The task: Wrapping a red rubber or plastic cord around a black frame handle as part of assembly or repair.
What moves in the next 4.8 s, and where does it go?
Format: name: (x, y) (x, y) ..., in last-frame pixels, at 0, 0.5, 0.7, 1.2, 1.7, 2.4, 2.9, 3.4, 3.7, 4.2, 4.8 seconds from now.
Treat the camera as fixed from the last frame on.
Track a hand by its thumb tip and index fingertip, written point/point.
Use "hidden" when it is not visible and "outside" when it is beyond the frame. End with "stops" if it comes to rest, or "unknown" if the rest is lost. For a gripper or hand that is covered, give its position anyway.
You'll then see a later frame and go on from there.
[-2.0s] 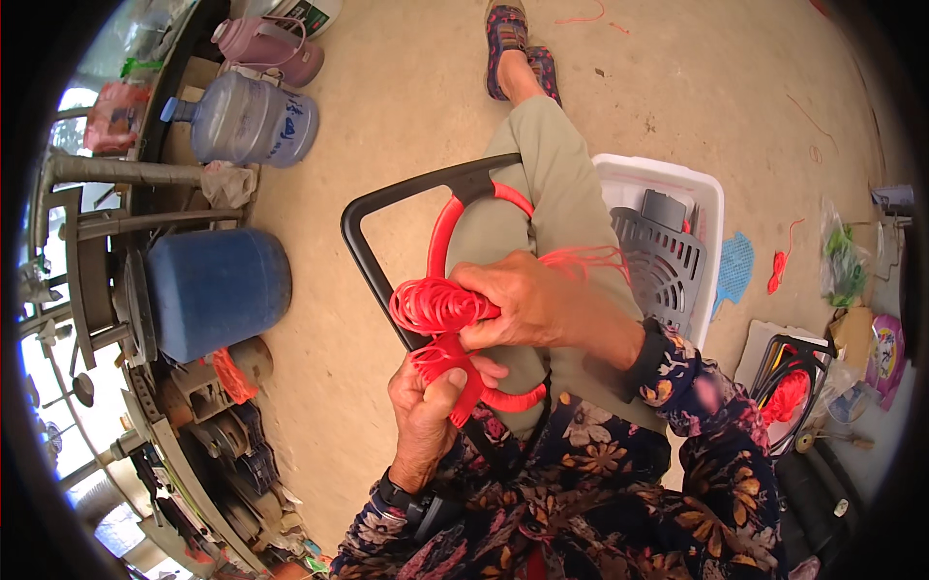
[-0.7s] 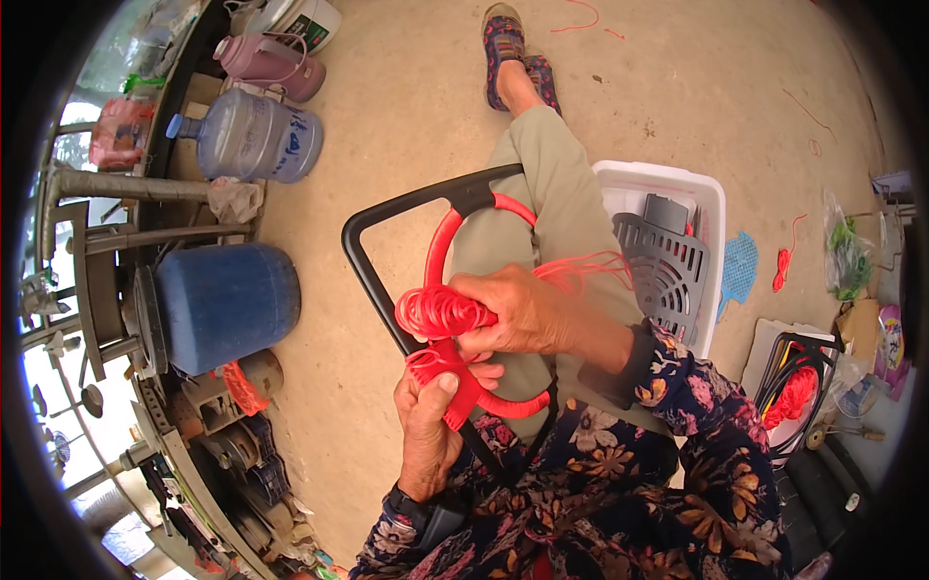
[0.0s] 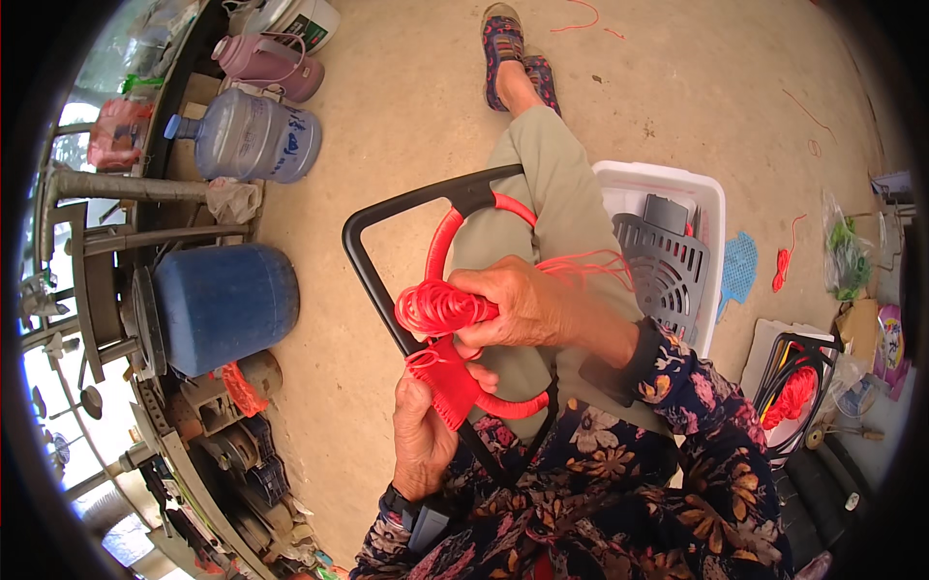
black frame with red-wrapped ring: (434, 274) (435, 269) (437, 264) (441, 268) (443, 276) (443, 285) (464, 293) (597, 283) (620, 274) (650, 268) (647, 271)
bundle of red cord: (446, 307) (445, 303) (451, 296) (468, 304) (465, 313) (492, 331) (564, 317) (717, 326) (735, 315) (717, 308) (716, 305)
left hand: (413, 383)/(460, 346) (408, 382)/(453, 341) (404, 385)/(461, 345) (411, 386)/(465, 346) (411, 383)/(469, 353) (416, 380)/(458, 339) (446, 374)/(481, 332) (633, 363)/(613, 308) (606, 318)/(625, 300) (634, 309)/(651, 295) (633, 312)/(660, 292)
right hand: (465, 338)/(457, 311) (463, 330)/(466, 303) (463, 327)/(459, 298) (475, 344)/(464, 309) (470, 349)/(464, 317) (478, 371)/(476, 355) (521, 358)/(518, 339) (682, 322)/(678, 329) (714, 298)/(718, 306) (681, 305)/(696, 295) (677, 307)/(687, 322)

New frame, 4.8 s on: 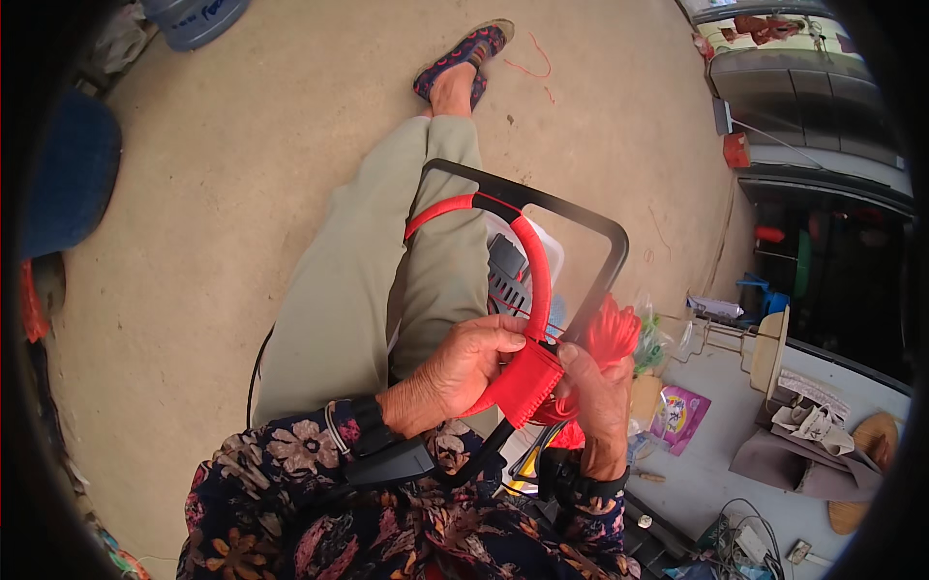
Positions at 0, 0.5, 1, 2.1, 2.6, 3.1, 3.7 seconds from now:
bundle of red cord: (598, 351) (599, 351) (599, 358) (596, 368) (596, 367) (597, 370) (611, 382)
left hand: (516, 337)/(537, 327) (517, 334)/(536, 324) (515, 341)/(535, 333) (517, 347)/(522, 347) stops
right hand: (567, 344)/(567, 358) (566, 346)/(566, 356) (558, 362)/(567, 335) (561, 363)/(557, 363) (559, 362)/(558, 360) (560, 363)/(560, 359) (571, 372)/(581, 369)

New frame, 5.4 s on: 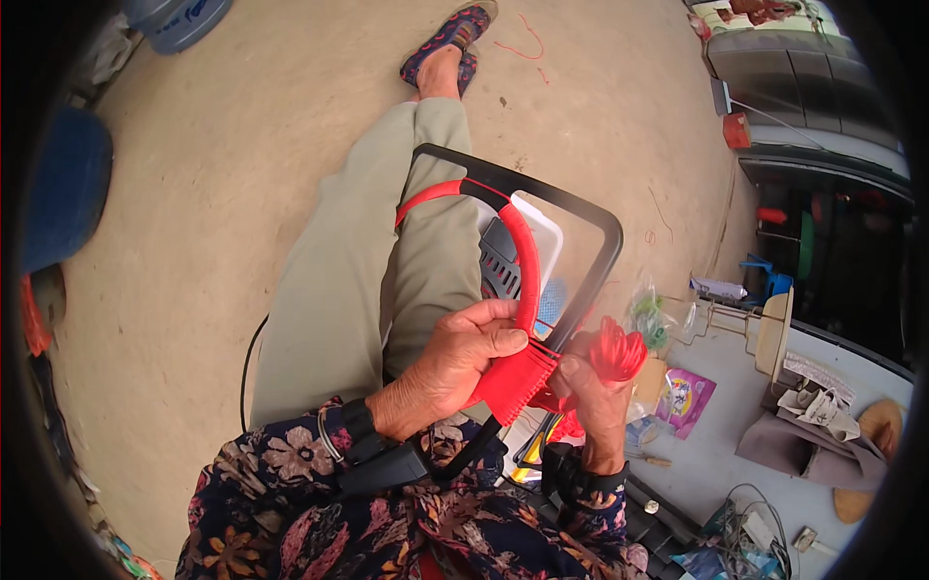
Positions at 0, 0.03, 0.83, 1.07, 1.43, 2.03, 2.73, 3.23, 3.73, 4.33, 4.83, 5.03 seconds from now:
black frame with red-wrapped ring: (528, 296) (529, 296) (528, 299) (526, 299) (527, 298) (522, 300) (531, 300) (535, 307) (533, 314) stops
bundle of red cord: (607, 364) (607, 365) (649, 421) (646, 421) (642, 434) (630, 392) (577, 362) (584, 375) (580, 382) (578, 382) (581, 384) (582, 388)
left hand: (517, 331)/(531, 310) (519, 331)/(531, 310) (522, 326)/(535, 308) (533, 356)/(551, 341) (543, 358)/(549, 345) (535, 322)/(543, 342) (509, 301)/(533, 318) (521, 332)/(533, 332) (525, 336)/(529, 339) (505, 331)/(517, 331) (510, 336)/(524, 333) (511, 339)/(525, 334)
right hand: (570, 356)/(570, 362) (570, 356)/(570, 361) (668, 412)/(677, 409) (665, 413)/(672, 412) (640, 438)/(646, 425) (651, 364)/(652, 351) (563, 343)/(560, 343) (565, 358)/(558, 374) (558, 364)/(552, 380) (553, 363)/(546, 371) (556, 364)/(550, 379) (555, 368)/(550, 379)

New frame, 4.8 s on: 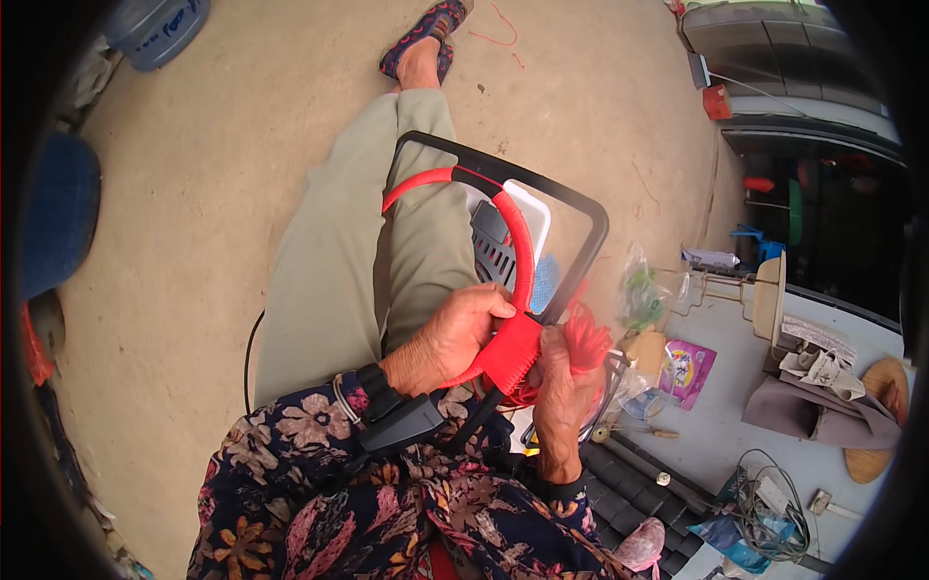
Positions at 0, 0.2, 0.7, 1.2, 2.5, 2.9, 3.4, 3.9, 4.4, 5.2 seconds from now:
bundle of red cord: (579, 347) (581, 350) (580, 354) (579, 355) (587, 361) (570, 367) (568, 384) (582, 365) (582, 355) (582, 356)
left hand: (506, 305)/(518, 302) (507, 307)/(520, 303) (507, 312)/(513, 310) stops
right hand: (552, 329)/(548, 344) (552, 332)/(548, 344) (551, 337)/(548, 348) (549, 339)/(553, 337) (562, 341)/(554, 340) (548, 354)/(541, 365) (533, 377)/(535, 391) (560, 352)/(551, 355) (549, 339)/(550, 352) (551, 339)/(551, 351)

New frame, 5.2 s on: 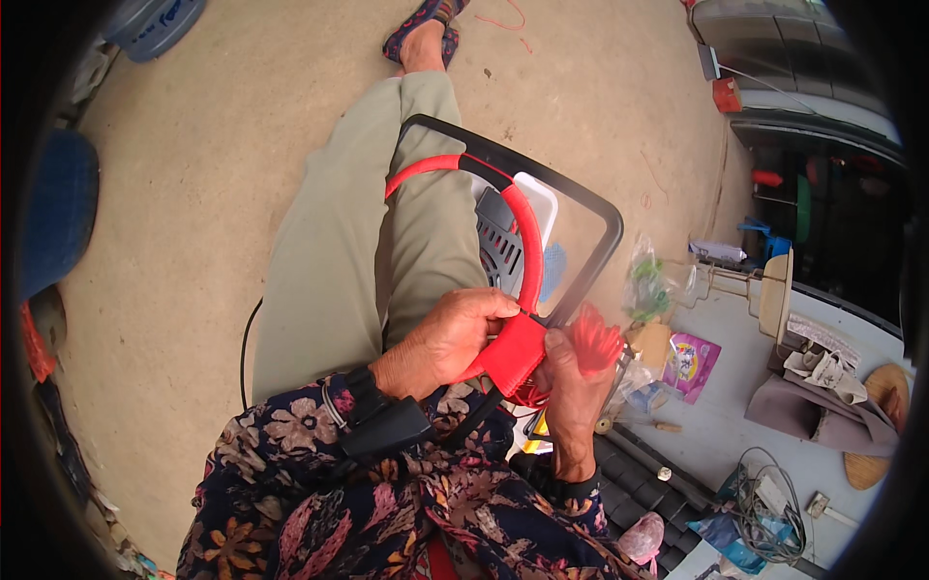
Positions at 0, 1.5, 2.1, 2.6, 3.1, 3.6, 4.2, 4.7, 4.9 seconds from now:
black frame with red-wrapped ring: (531, 281) (475, 242) (477, 239) (480, 246) (476, 244) (480, 249) (480, 246) (485, 247) (474, 289)
bundle of red cord: (588, 348) (558, 347) (556, 280) (504, 336) (495, 336) (450, 258) (441, 258) stops
left hand: (512, 304)/(517, 305) (455, 257)/(465, 256) (457, 259)/(464, 261) (461, 269)/(468, 271) (455, 264)/(465, 265) (459, 269)/(474, 266) (458, 273)/(474, 270) (470, 268)/(483, 268) (463, 263)/(471, 258)
right hand: (557, 330)/(556, 342) (554, 330)/(553, 341) (554, 250)/(549, 257) (533, 307)/(515, 298) (484, 336)/(481, 329) (470, 280)/(467, 266) (472, 293)/(463, 263) (609, 234)/(588, 198) (442, 242)/(442, 190)

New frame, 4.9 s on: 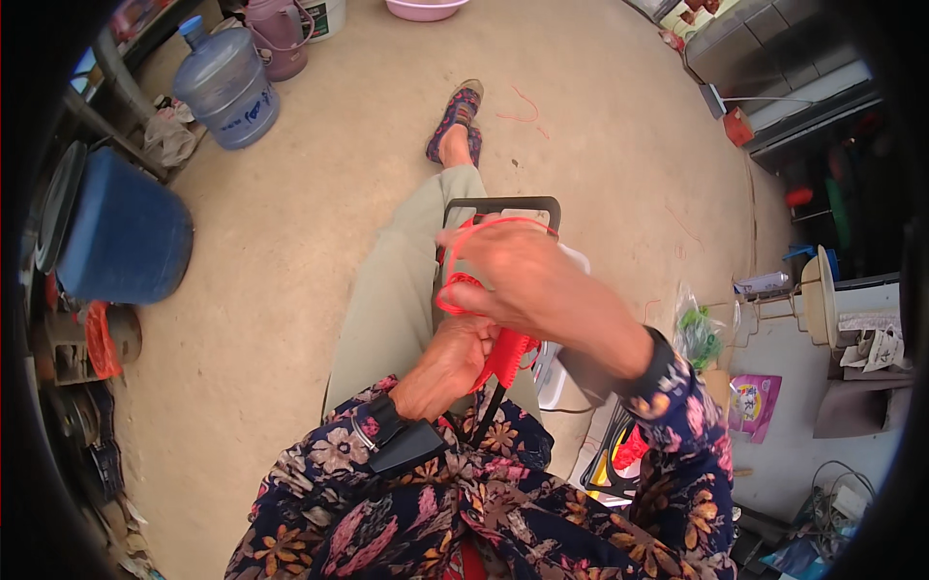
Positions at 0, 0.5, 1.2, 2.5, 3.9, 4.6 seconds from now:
black frame with red-wrapped ring: (508, 333) (511, 327) (511, 291) (503, 297) (525, 300) (535, 304)
bundle of red cord: (462, 293) (450, 278) (628, 372) (574, 387) (567, 370) (587, 365)
left hand: (496, 311)/(503, 308) (500, 312)/(504, 308) (498, 312)/(509, 309) (487, 313)/(498, 315) (508, 323)/(520, 322) (513, 325)/(530, 328)
right hand: (465, 280)/(462, 242) (449, 280)/(471, 275) (606, 372)/(616, 375) (558, 400)/(565, 367) (552, 357)/(548, 353) (585, 342)/(578, 347)

